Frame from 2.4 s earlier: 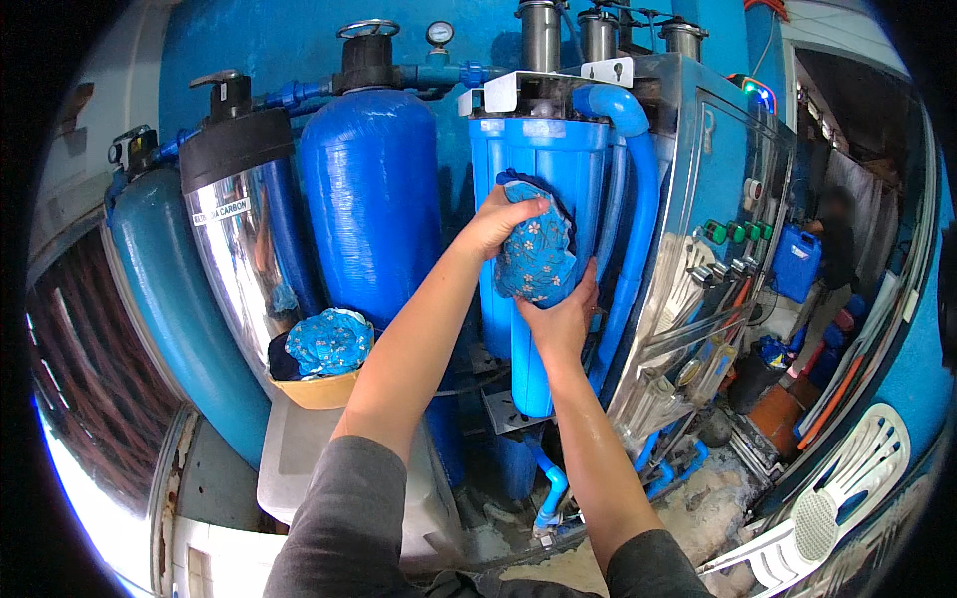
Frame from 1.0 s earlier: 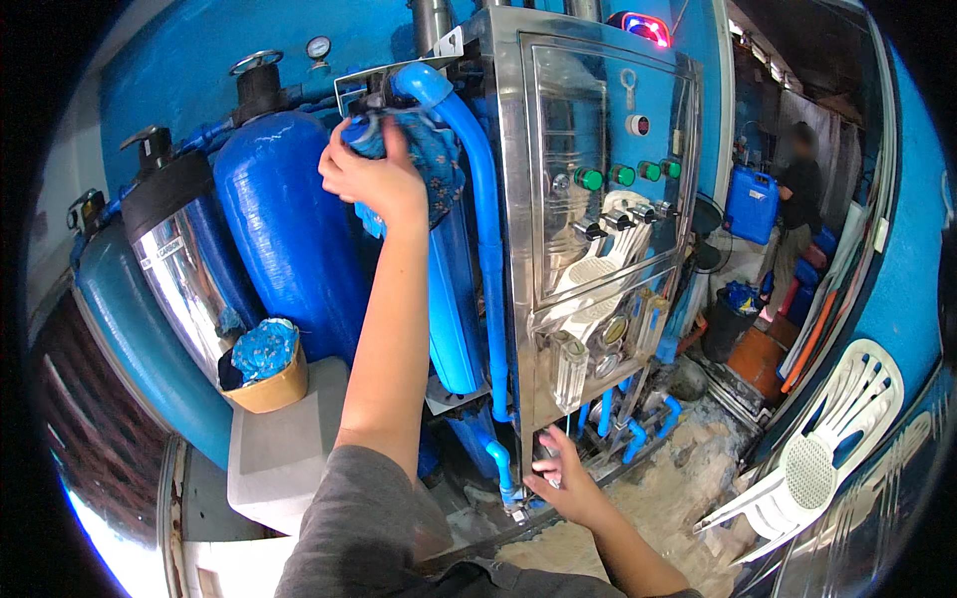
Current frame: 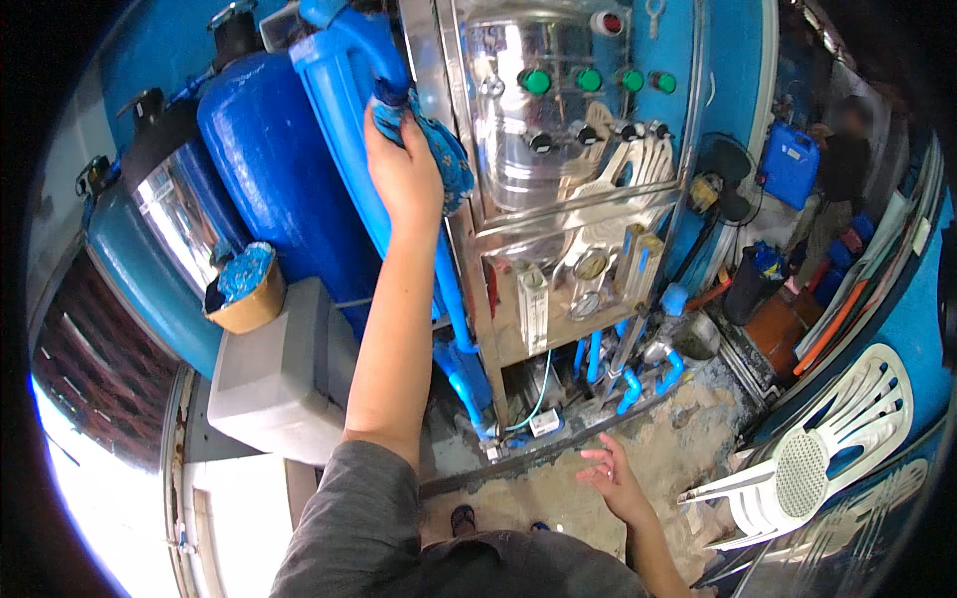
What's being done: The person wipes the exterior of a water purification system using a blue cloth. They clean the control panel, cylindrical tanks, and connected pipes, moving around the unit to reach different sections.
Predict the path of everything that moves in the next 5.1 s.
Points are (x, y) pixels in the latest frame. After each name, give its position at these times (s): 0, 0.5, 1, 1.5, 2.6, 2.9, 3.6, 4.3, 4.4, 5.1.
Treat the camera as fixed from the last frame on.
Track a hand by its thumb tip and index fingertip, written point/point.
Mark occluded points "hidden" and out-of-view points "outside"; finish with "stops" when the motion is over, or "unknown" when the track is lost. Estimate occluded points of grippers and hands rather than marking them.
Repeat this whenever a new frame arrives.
blue floral round cloth: (434, 149) (440, 320) (469, 378) (482, 420) (477, 407) (521, 452) (546, 465) (616, 359) (588, 344) (600, 344)
left hand: (410, 118)/(379, 102) (428, 325)/(415, 302) (468, 366)/(432, 358) (491, 420)/(470, 410) (473, 404)/(463, 389) (519, 460)/(509, 434) (540, 443)/(541, 438) (491, 462)/(500, 456) (472, 466)/(480, 462) (450, 458)/(458, 456)
right hand: (585, 475)/(602, 435) (576, 482)/(588, 444) (599, 497)/(611, 467) (628, 497)/(638, 475) (629, 502)/(641, 476) (602, 500)/(613, 472) (554, 478)/(557, 475) (636, 363)/(622, 347) (603, 331)/(607, 327) (572, 336)/(593, 328)

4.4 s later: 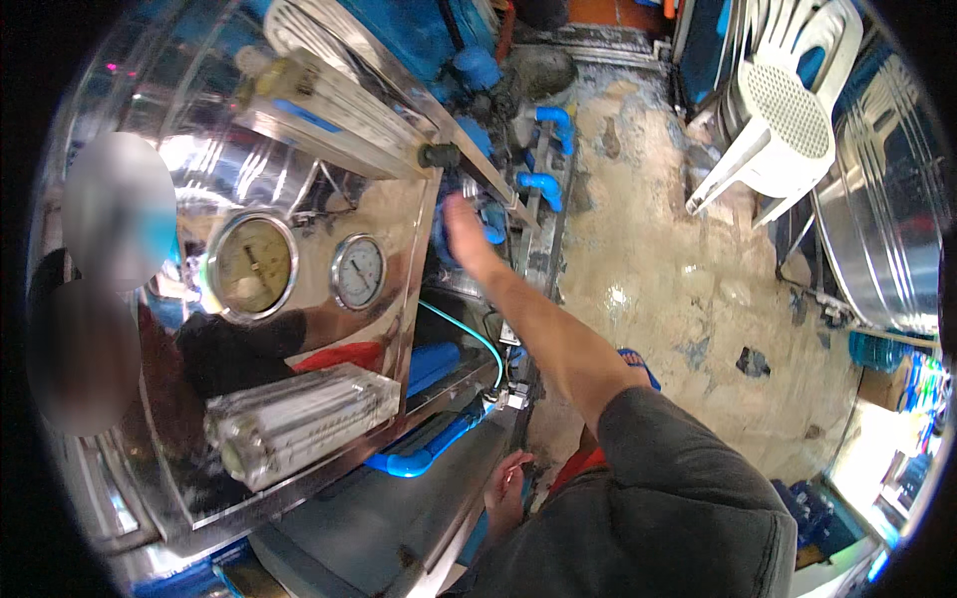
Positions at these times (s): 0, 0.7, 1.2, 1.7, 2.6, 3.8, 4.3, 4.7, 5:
blue floral round cloth: (449, 232) (462, 206) (496, 225) (493, 228) (488, 226) (462, 210) (505, 177) (433, 154) (479, 178)
left hand: (517, 468)/(518, 451) (495, 472)/(497, 460) (494, 474)/(495, 464) (481, 470)/(488, 460) (483, 476)/(487, 467) (482, 473)/(488, 466) (482, 458)/(487, 447) (521, 465)/(524, 458) (562, 451)/(564, 445)
right hand: (443, 203)/(442, 189) (427, 237)/(433, 204) (502, 247)/(500, 217) (477, 215)/(492, 216) (481, 225)/(488, 224) (452, 224)/(457, 218) (525, 168)/(512, 158) (450, 147)/(452, 135) (467, 162)/(464, 165)

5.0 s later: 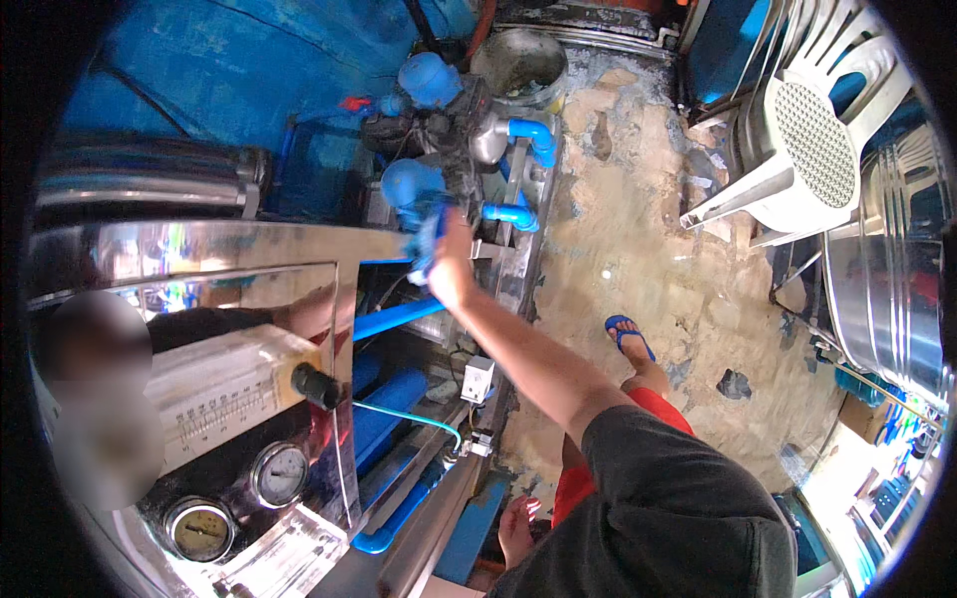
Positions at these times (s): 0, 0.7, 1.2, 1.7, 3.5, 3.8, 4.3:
blue floral round cloth: (428, 239) (405, 251) (490, 240) (484, 244) (493, 449) (425, 386) (439, 405)
left hand: (522, 505)/(525, 497) (524, 499)/(525, 489) (518, 510)/(522, 503) (532, 504)/(535, 495) (588, 570)/(580, 563) (586, 552)/(579, 546) (619, 538)/(613, 532)
right hand: (412, 222)/(410, 220) (397, 272)/(420, 226) (494, 235)/(485, 231) (489, 229)/(479, 228) (472, 442)/(464, 443) (430, 396)/(417, 388) (429, 407)/(435, 395)

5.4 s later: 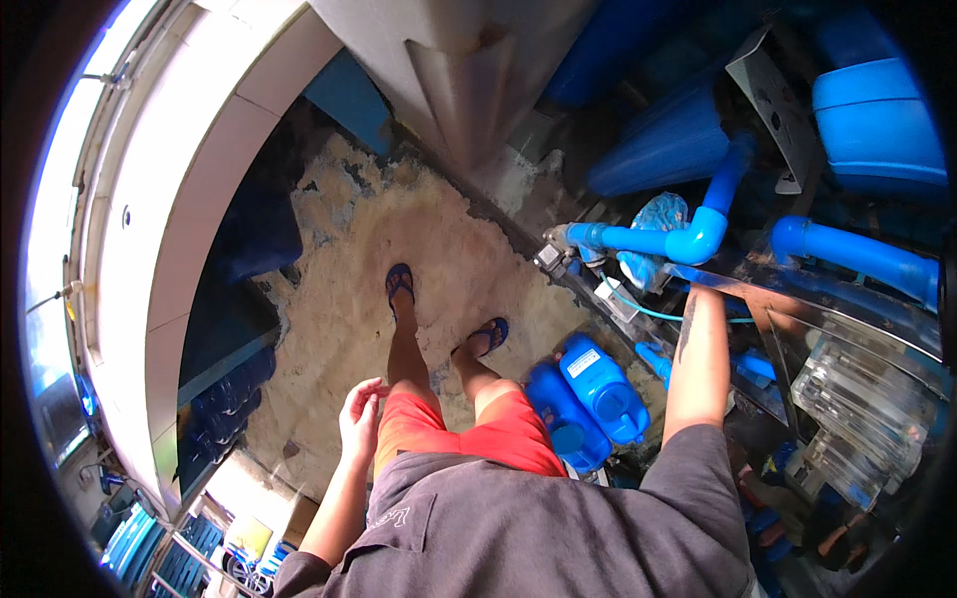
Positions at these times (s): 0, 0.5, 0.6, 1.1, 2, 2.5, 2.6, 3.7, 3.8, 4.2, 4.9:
blue floral round cloth: (655, 239) (688, 295) (660, 306) (582, 243) (561, 243) (577, 247) (584, 245) (615, 285) (600, 279) (602, 278) (629, 326)
left hand: (377, 395)/(378, 382) (384, 378)/(389, 364) (390, 372)/(397, 356) (347, 319)/(363, 303) (295, 239)/(310, 226) (296, 227)/(306, 223) (304, 231)/(314, 226) (339, 299)/(346, 290) (341, 305)/(348, 297) (349, 305)/(357, 296) (339, 296)/(349, 287)
right hand: (690, 218)/(674, 214) (708, 289)/(703, 273) (664, 304)/(667, 287) (568, 246)/(594, 239) (579, 269)/(576, 240) (594, 269)/(599, 238) (606, 264)/(607, 235) (592, 271)/(621, 282) (578, 279)/(611, 277) (580, 286)/(611, 284) (609, 327)/(625, 331)

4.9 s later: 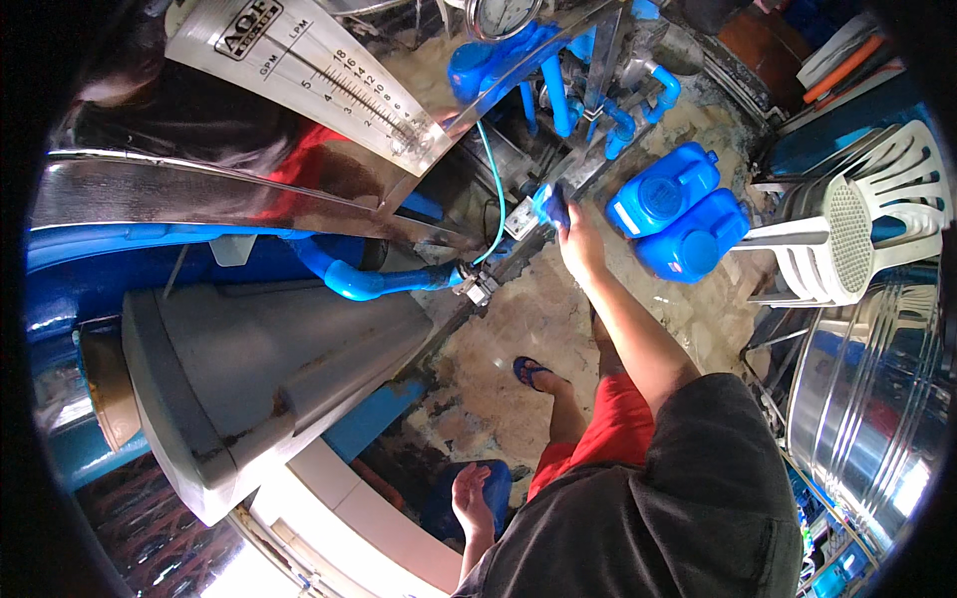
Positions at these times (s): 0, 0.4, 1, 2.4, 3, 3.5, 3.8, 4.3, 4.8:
blue floral round cloth: (552, 205) (535, 210) (532, 218) (516, 259) (619, 297) (568, 379) (587, 301) (637, 259) (434, 336)
left hand: (475, 477)/(474, 466) (472, 477)/(474, 468) (470, 486)/(470, 477) (473, 471)/(473, 461) (496, 422)/(491, 378) (559, 403)/(553, 375) (641, 391)/(630, 329) (562, 385)/(544, 358) (432, 508)/(416, 483)
right hand: (552, 228)/(558, 209) (521, 240)/(520, 208) (514, 240)/(515, 215) (536, 229)/(531, 232) (736, 285)/(685, 268) (651, 356)/(636, 319) (641, 288)/(583, 310) (640, 206)/(606, 250) (408, 338)/(398, 345)

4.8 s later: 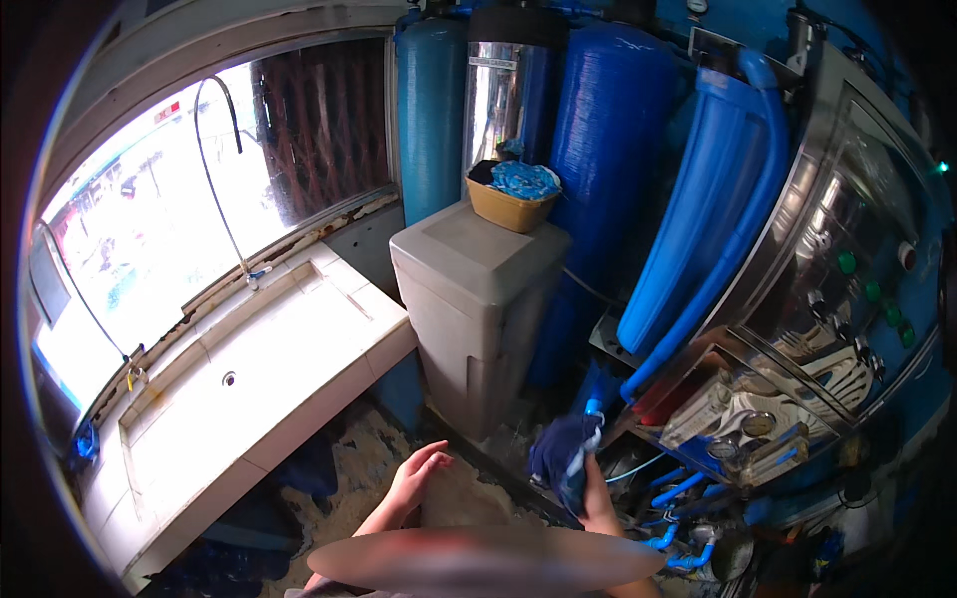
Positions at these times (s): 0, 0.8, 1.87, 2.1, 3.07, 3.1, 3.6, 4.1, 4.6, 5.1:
blue floral round cloth: (565, 456) (473, 242) stops
blue floral round cloth: (523, 179) (529, 184) (584, 341) (813, 250) (821, 154) (818, 156) (727, 306) (778, 342) (752, 330) (741, 345)
left hand: (438, 457)/(447, 444) (362, 350)/(371, 344) (508, 357)/(585, 370) (562, 405)/(631, 404) (543, 413)/(585, 414) (541, 413)/(583, 414) (519, 401)/(569, 410) (510, 400)/(562, 412) (531, 379)/(576, 400) (517, 351)/(556, 382)
right hand: (590, 447)/(569, 439) (544, 198)/(545, 196) (554, 365)/(592, 338) (756, 272)/(814, 245) (755, 155)/(814, 124) (761, 150)/(812, 120) (655, 308)/(717, 278) (736, 331)/(792, 340) (696, 331)/(757, 318) (717, 318)/(772, 336)

